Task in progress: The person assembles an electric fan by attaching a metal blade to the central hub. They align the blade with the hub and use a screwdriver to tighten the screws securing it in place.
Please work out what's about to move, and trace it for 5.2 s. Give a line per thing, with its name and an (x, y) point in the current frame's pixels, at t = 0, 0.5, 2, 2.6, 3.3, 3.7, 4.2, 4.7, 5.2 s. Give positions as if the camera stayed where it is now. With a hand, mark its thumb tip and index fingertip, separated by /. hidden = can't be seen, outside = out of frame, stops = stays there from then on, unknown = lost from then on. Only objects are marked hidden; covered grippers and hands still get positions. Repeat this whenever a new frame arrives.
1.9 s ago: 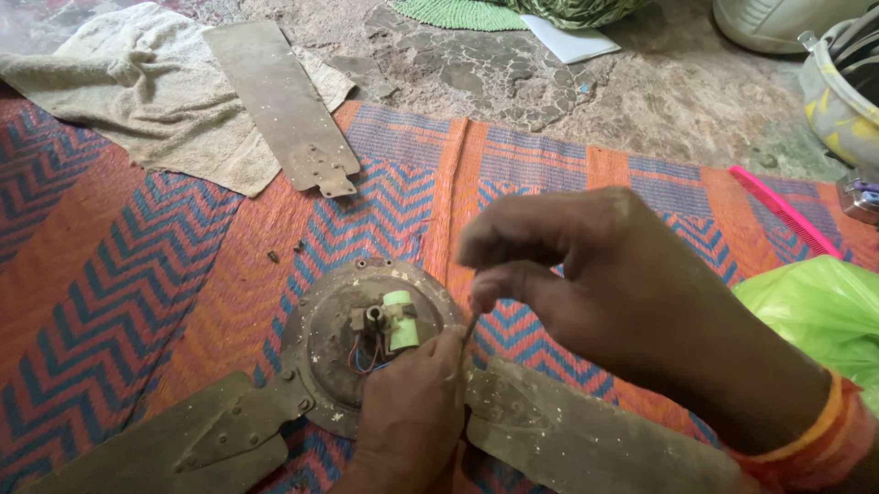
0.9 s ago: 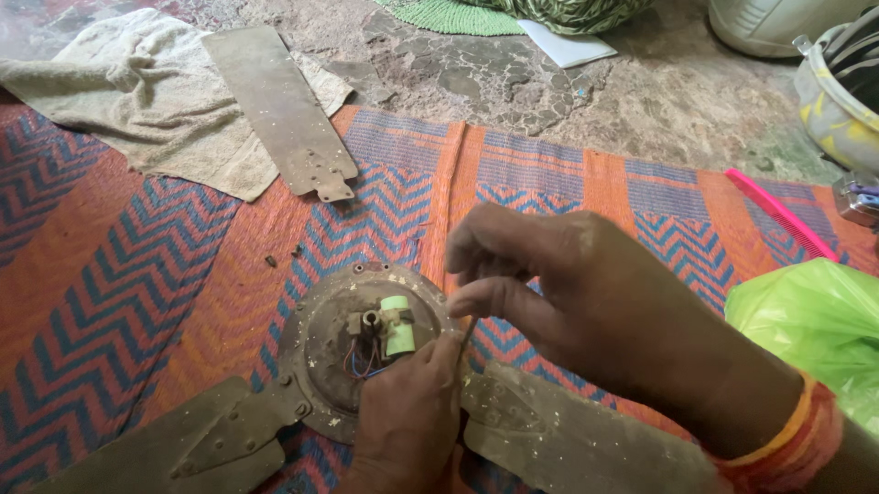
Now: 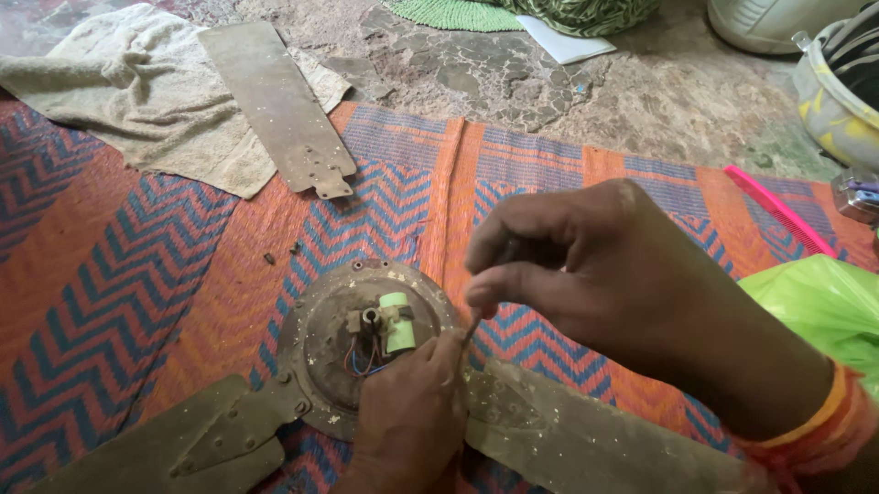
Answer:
red-handled screwdriver: (483, 302) (489, 302) (492, 239) (446, 261) (359, 237) stops
left hand: (458, 372)/(463, 340) (457, 362)/(466, 336) (450, 345)/(455, 329) (294, 197)/(288, 183) (321, 243)/(318, 230) (288, 246)/(296, 242) (248, 279)/(261, 265) (287, 224)/(290, 229) (275, 221)/(277, 217)
right hand: (474, 289)/(483, 276) (498, 316)/(475, 303) (517, 197)/(514, 186) (496, 319)/(469, 314) (440, 240)/(442, 229) (319, 236)/(346, 192) (330, 253)/(348, 217) (298, 238)/(294, 218) (330, 214)/(328, 211)

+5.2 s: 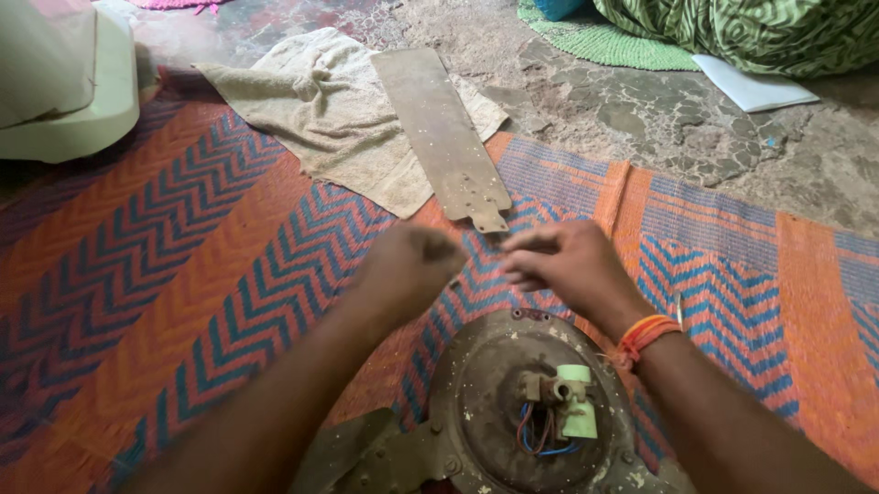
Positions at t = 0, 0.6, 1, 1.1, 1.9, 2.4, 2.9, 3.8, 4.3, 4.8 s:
metal fan blade: (441, 139) (441, 139) (441, 139) (441, 139) (441, 139) (441, 139) (441, 139) (441, 124) (449, 131) (460, 180)
left hand: (463, 259)/(459, 254) (411, 384)/(419, 378) (440, 379)/(462, 315) (450, 361)/(479, 308) (464, 308)/(463, 296) (461, 275)/(460, 272) (478, 268)/(456, 261) (479, 266)/(516, 189) (491, 236)/(494, 202) (456, 276)/(449, 269)
right hand: (515, 259)/(508, 255) (552, 327)/(551, 321) (564, 326)/(557, 318) (564, 325)/(559, 317) (559, 319)/(554, 314) (481, 288)/(474, 284) (485, 289)/(475, 278) (583, 293)/(581, 288) stops

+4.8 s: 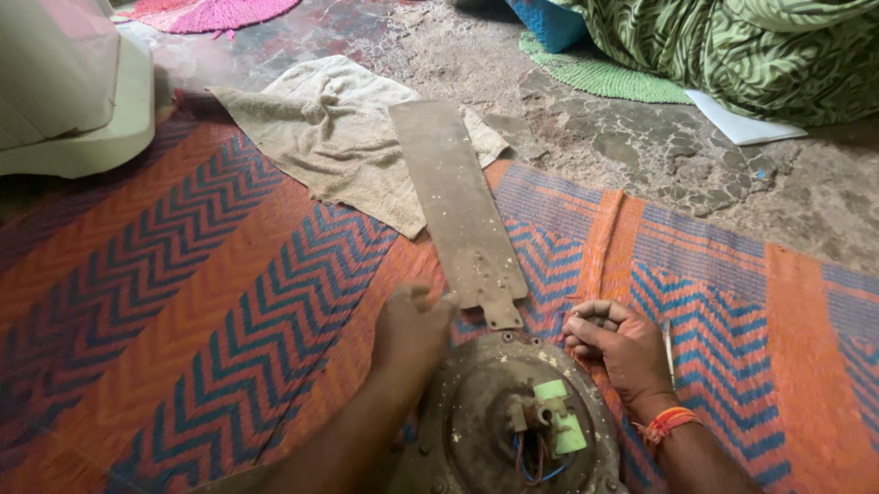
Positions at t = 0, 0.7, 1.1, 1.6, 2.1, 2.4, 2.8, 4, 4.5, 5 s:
metal fan blade: (459, 207) (532, 229) (540, 230) (537, 224) (525, 235) (518, 238) (519, 240) (519, 230) (527, 231) (530, 226)
left hand: (452, 302)/(446, 295) (519, 303)/(510, 290) (515, 309)/(515, 306) (517, 322)/(512, 322) (513, 333)/(501, 332) (511, 328)/(504, 336) (511, 327)/(503, 321) (516, 322)/(509, 317) stops
right hand: (576, 319)/(574, 316) (576, 330)/(574, 324) (578, 325)/(577, 319) (572, 337)/(571, 326) (569, 360)/(569, 347) (577, 343)/(576, 335) (580, 341)/(572, 340) (571, 370)/(570, 362) (564, 364)/(559, 357) (545, 372)/(541, 356)

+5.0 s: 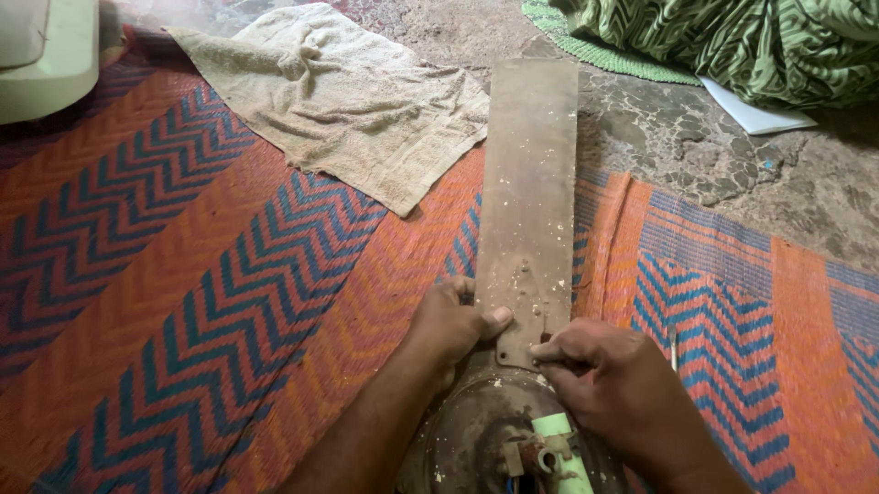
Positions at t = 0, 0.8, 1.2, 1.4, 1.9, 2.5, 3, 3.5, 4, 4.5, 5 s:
right hand: (541, 368)/(537, 348) (523, 360)/(548, 357) (533, 367)/(536, 351) (542, 368)/(537, 353) (523, 362)/(546, 361) (530, 367)/(540, 362) (533, 372)/(536, 356) (520, 367)/(554, 368) (527, 373)/(548, 370) (532, 359)/(542, 359) (521, 364)/(542, 368)

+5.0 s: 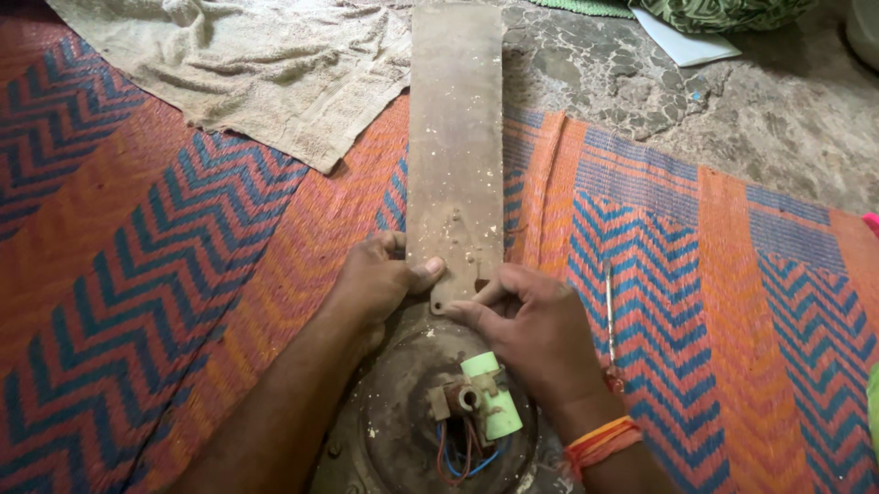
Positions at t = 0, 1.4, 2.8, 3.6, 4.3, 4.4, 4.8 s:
metal fan blade: (456, 151) (458, 149) (450, 138) (446, 133) stops
left hand: (439, 260)/(433, 252) (438, 265)/(429, 250) (429, 274)/(426, 250) (430, 274)/(428, 251) (427, 278)/(427, 250) (429, 272)/(427, 248) (433, 260)/(426, 250)
right hand: (451, 310)/(474, 312) (452, 273)/(449, 270) (436, 297)/(433, 287) (445, 301)/(444, 295) (442, 312)/(439, 304) (432, 311)/(443, 300) (416, 322)/(454, 298)

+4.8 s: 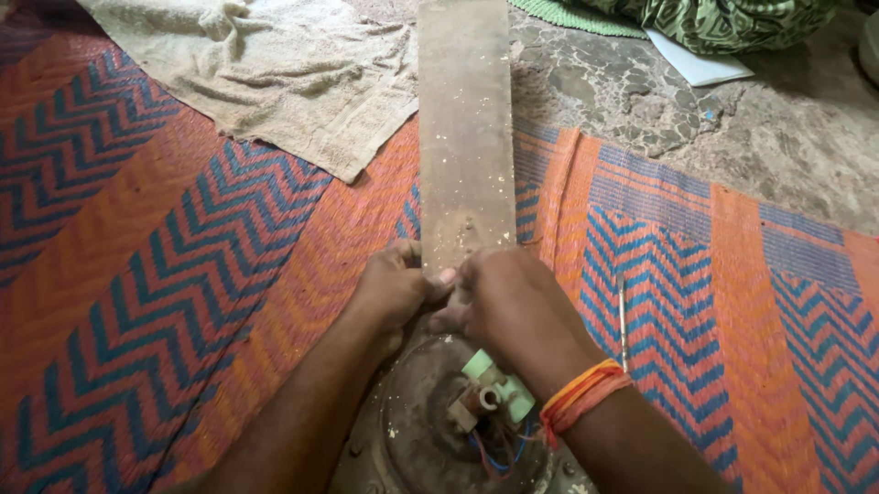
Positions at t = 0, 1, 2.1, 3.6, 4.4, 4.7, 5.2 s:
metal fan blade: (467, 147) (467, 143) (471, 151) (467, 150) (459, 145) (470, 166) (469, 162)
right hand: (435, 329)/(471, 307) (458, 321)/(457, 310) (433, 326)/(456, 312) (444, 312)/(468, 298) (457, 314)/(470, 313) (449, 310)/(473, 305) (444, 302)/(470, 300)

